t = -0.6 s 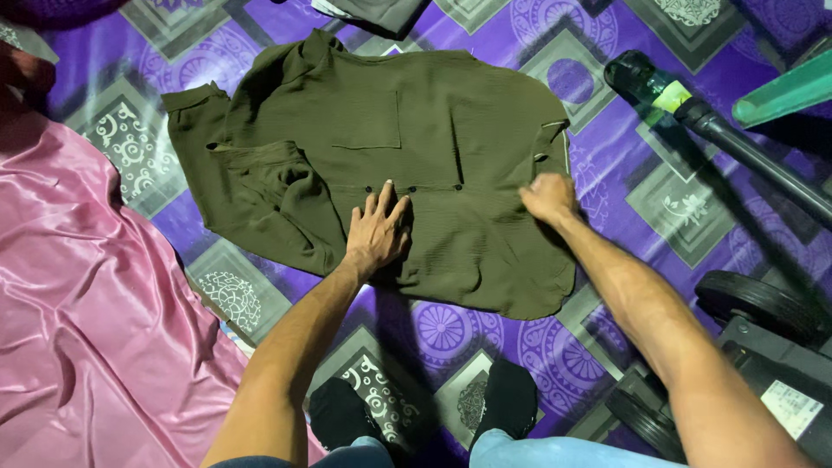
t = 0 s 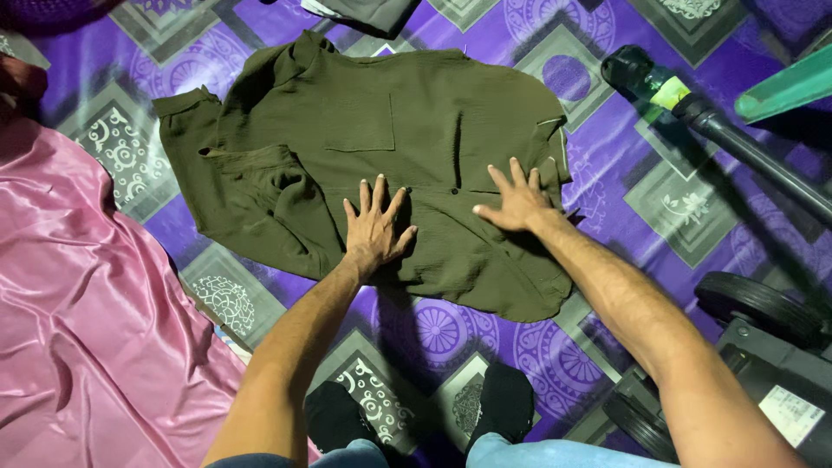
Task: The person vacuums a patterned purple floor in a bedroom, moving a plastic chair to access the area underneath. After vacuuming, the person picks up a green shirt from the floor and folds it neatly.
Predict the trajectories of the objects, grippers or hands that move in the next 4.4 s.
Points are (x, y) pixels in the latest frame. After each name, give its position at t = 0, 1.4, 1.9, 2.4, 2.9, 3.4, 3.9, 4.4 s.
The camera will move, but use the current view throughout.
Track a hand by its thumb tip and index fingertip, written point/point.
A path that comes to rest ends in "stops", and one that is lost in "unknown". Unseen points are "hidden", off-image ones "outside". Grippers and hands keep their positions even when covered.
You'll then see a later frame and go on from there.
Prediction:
olive green button-up shirt: (406, 175) (463, 165) (460, 166) (463, 164) (459, 168) (454, 169) (427, 151) (425, 160)
left hand: (414, 230)/(401, 187) (328, 254)/(329, 237) (329, 272)/(317, 271) (359, 211)/(353, 206) (305, 240)/(295, 232) (387, 219)/(372, 176) (352, 188)/(334, 143) (379, 243)/(370, 204)
right hand: (481, 213)/(493, 168) (412, 261)/(393, 236) (399, 248)/(392, 236) (405, 243)/(400, 194) (401, 236)/(392, 188) (454, 206)/(458, 157) (441, 193)/(438, 134) (465, 258)/(460, 192)

